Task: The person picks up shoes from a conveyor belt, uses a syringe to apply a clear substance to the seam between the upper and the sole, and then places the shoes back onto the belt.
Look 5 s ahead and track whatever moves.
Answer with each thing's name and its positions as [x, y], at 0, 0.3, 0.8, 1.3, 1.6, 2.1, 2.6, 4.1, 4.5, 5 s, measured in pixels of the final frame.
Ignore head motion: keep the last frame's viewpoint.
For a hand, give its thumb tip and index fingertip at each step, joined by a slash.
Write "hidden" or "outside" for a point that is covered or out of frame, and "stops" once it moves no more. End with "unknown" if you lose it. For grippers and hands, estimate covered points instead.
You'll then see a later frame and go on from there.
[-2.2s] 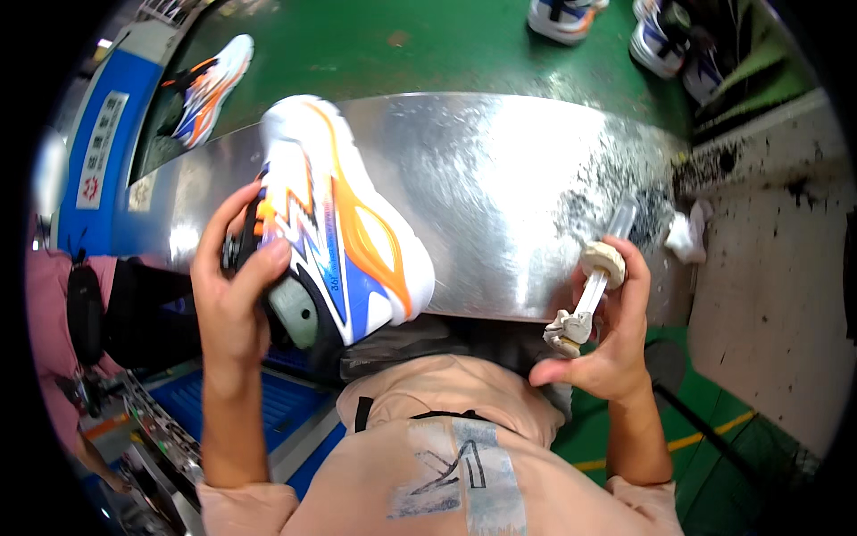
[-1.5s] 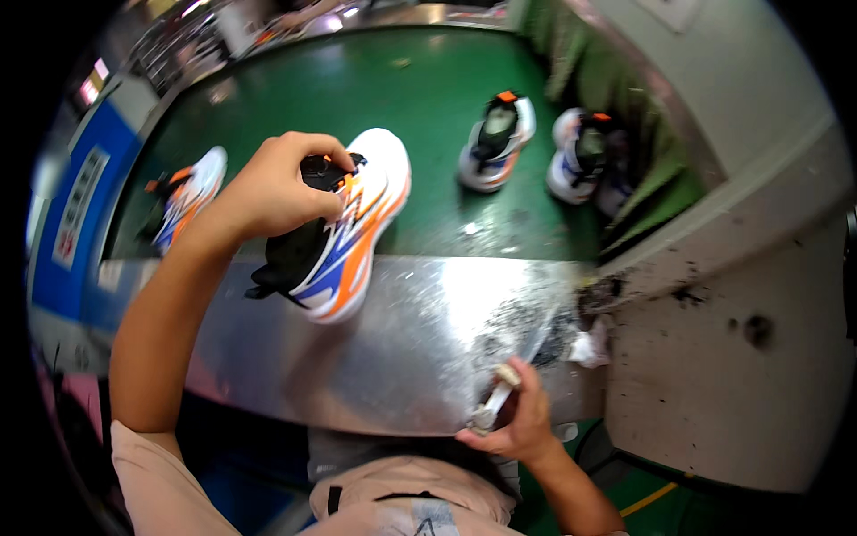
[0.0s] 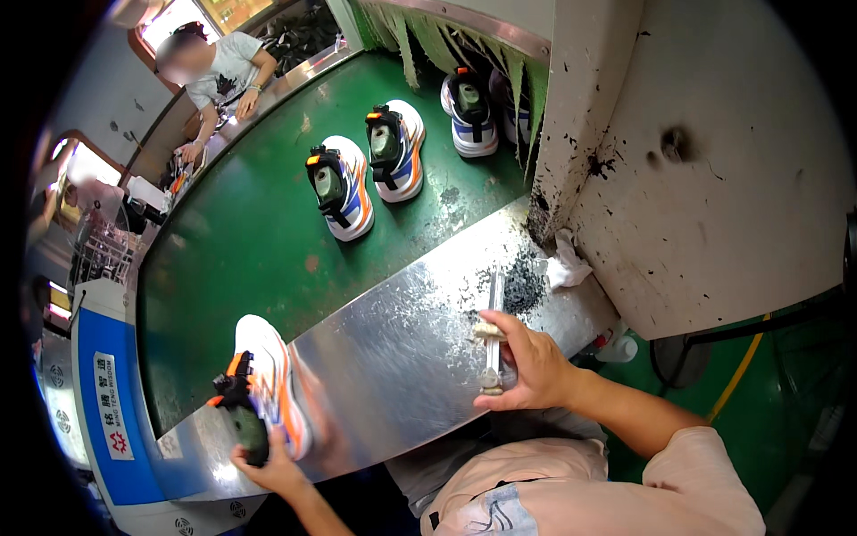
clear syringe with taped grips: [493, 335] [505, 391] [516, 356] [516, 345] [518, 349] [274, 408] [257, 420] [432, 450] [492, 411] [492, 398]
white, orange and blue sneaker: [265, 389] [317, 385] [350, 424] [347, 410] [350, 431] [367, 433] [382, 424] [357, 442] [361, 433] [376, 407]
left hand: [269, 429]/[247, 440] [334, 456]/[288, 416] [360, 461]/[347, 431] [358, 446]/[343, 407] [376, 470]/[368, 454] [406, 488]/[404, 475] [412, 494]/[405, 477] [394, 481]/[386, 472] [378, 473]/[368, 455] [366, 445]/[350, 408]
right hand: [478, 404]/[484, 313] [502, 466]/[493, 377] [509, 433]/[510, 339] [512, 429]/[511, 320] [516, 424]/[519, 325] [207, 332]/[262, 394] [184, 371]/[256, 411] [467, 447]/[428, 434] [507, 413]/[466, 406] [568, 362]/[467, 398]

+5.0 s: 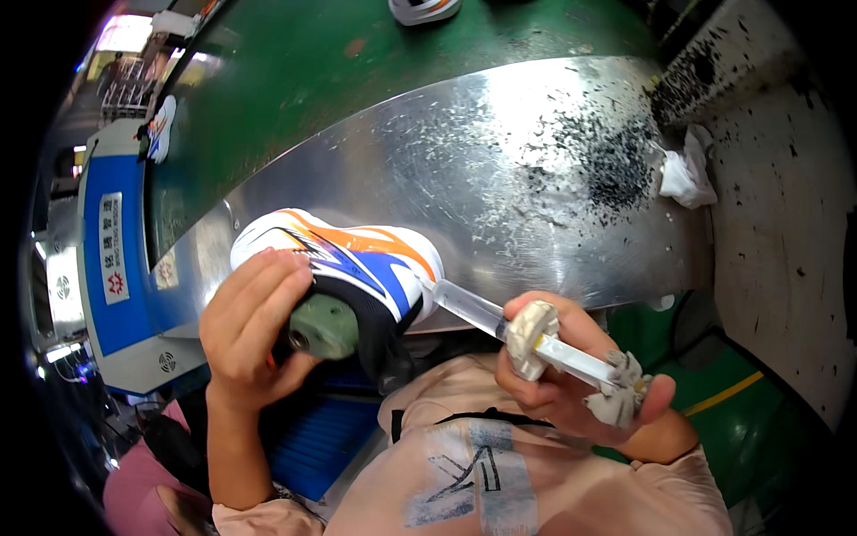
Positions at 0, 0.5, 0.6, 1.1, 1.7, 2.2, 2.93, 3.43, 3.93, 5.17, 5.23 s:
clear syringe with taped grips: [528, 338] [573, 320] [569, 325] [503, 398] [392, 213] [306, 342] [555, 440] [602, 409] [571, 419] [589, 225] [590, 221]
white, orange and blue sneaker: [341, 279] [400, 288] [404, 290] [409, 298] [354, 318] [367, 330] [369, 340] [357, 323] [365, 296] [344, 333] [343, 326]
left hand: [321, 327]/[305, 272] [362, 275]/[327, 202] [367, 262]/[327, 202] [359, 213]/[330, 234] [336, 358]/[327, 346] [356, 402]/[331, 409] [332, 394]/[313, 397] [333, 374]/[274, 361] [325, 353]/[260, 302] [333, 381]/[270, 378] [333, 374]/[268, 368]
right hand: [688, 363]/[484, 304] [732, 383]/[515, 272] [731, 409]/[515, 273] [576, 532]/[470, 344] [507, 88]/[360, 205] [68, 314]/[301, 320] unknown

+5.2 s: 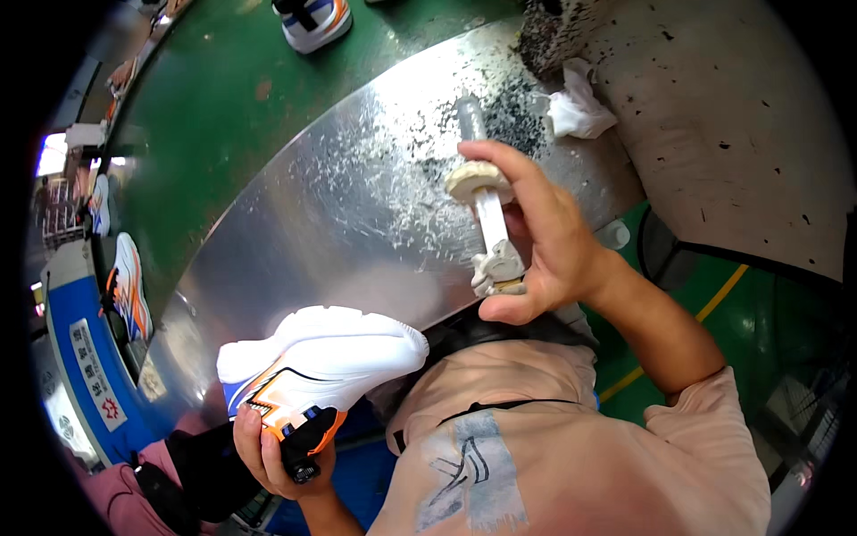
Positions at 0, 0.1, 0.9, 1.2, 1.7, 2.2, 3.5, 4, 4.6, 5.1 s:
clear syringe with taped grips: [482, 192] [483, 188] [503, 205] [501, 195] [518, 177] [519, 128] [466, 176] [566, 175] [483, 210] [434, 194]
white, orange and blue sneaker: [315, 373] [312, 366] [245, 56] stops
left hand: [322, 421]/[263, 433] [319, 414]/[257, 425] [200, 125]/[180, 122] [160, 319]/[147, 327] [180, 302]/[174, 306] [189, 290]/[174, 297] [195, 303]/[176, 312] [197, 293]/[177, 300] [192, 293]/[179, 305] [194, 287]/[178, 296]
right hand: [476, 325]/[470, 144] [470, 327]/[465, 152] [483, 297]/[485, 182] [490, 290]/[498, 172] [500, 255]/[516, 143] [493, 235]/[511, 130] [466, 201]/[467, 171] [575, 224]/[568, 155] [477, 268]/[451, 176] [413, 287]/[416, 163]

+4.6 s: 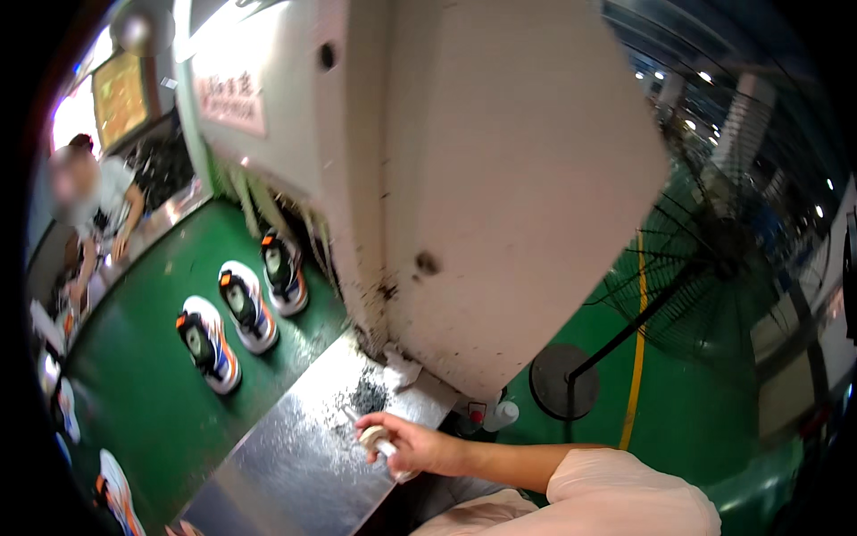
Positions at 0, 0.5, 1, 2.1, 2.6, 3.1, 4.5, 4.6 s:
clear syringe with taped grips: [375, 438] [350, 439] [347, 440] [355, 444] [378, 432] [385, 420] stops
left hand: [180, 523]/[166, 531] [179, 520]/[162, 524] [179, 523]/[162, 528] [171, 499]/[169, 503] [178, 490]/[180, 496] [183, 493]/[187, 500] [126, 504]/[120, 512] [131, 502]/[123, 509]
right hand: [380, 462]/[355, 428] [358, 491]/[336, 425] [354, 491]/[333, 427] [354, 491]/[340, 431] [377, 482]/[367, 421] [388, 473]/[379, 409] stops

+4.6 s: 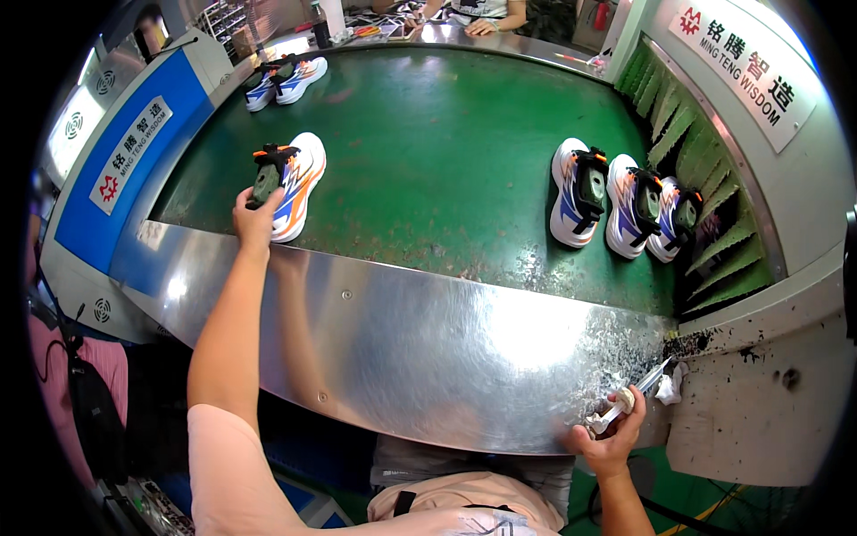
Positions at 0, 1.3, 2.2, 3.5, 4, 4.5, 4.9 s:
clear syringe with taped grips: [624, 401] [627, 398] [606, 411] [623, 393] [623, 393] [624, 426] [631, 416]
white, orange and blue sneaker: [289, 185] [363, 324] [531, 356] [487, 387] [506, 375] [489, 387] [473, 397]
left hand: [278, 193]/[256, 189] [297, 291]/[315, 291] [479, 466]/[483, 401] [461, 429]/[491, 403] [480, 418]/[522, 381] [489, 450]/[502, 409] [494, 467]/[497, 449]
right hand: [572, 429]/[631, 387] [576, 428]/[635, 383] [564, 451]/[613, 390] [574, 431]/[629, 375] [573, 432]/[628, 375] [586, 475]/[624, 411] [618, 475]/[634, 393]

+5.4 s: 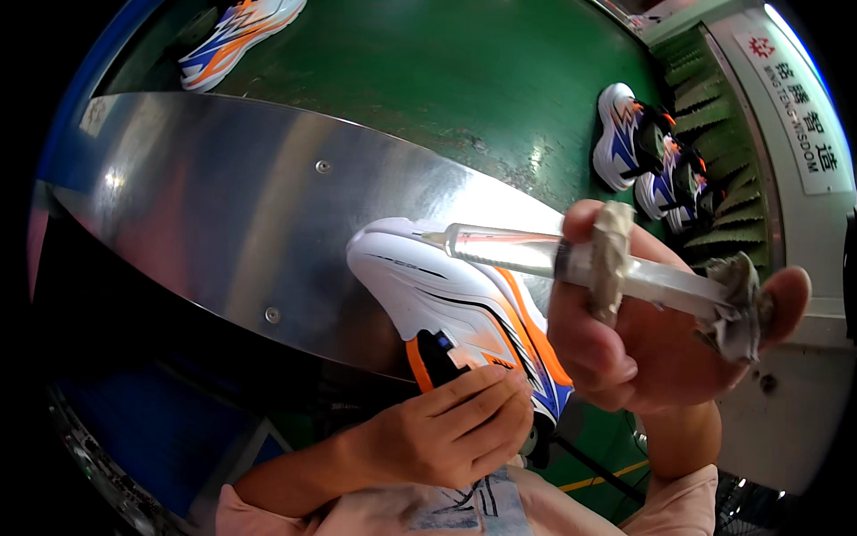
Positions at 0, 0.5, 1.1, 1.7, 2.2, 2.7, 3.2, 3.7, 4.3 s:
clear syringe with taped grips: [596, 264] [499, 219] [587, 288] [614, 412] [623, 410] [621, 401] [627, 387] [641, 394] [622, 428]
white, orange and blue sneaker: [462, 322] [462, 313] [461, 316] [469, 323] [514, 334] [545, 336] [570, 321] [579, 354] [566, 359]
left hand: [499, 426]/[513, 413] [507, 429]/[517, 415] [495, 422]/[510, 414] [485, 420]/[496, 406] [526, 422]/[514, 377] [538, 410]/[535, 341] [542, 353]/[591, 295] [594, 327]/[598, 271] [616, 298]/[583, 278]
right hand: [809, 263]/[567, 207] [703, 128]/[477, 181] [789, 289]/[557, 255] [733, 447]/[583, 390] [701, 427]/[601, 392] [690, 416]/[600, 381] [678, 411]/[595, 367] [688, 427]/[604, 365] [665, 476]/[602, 398]

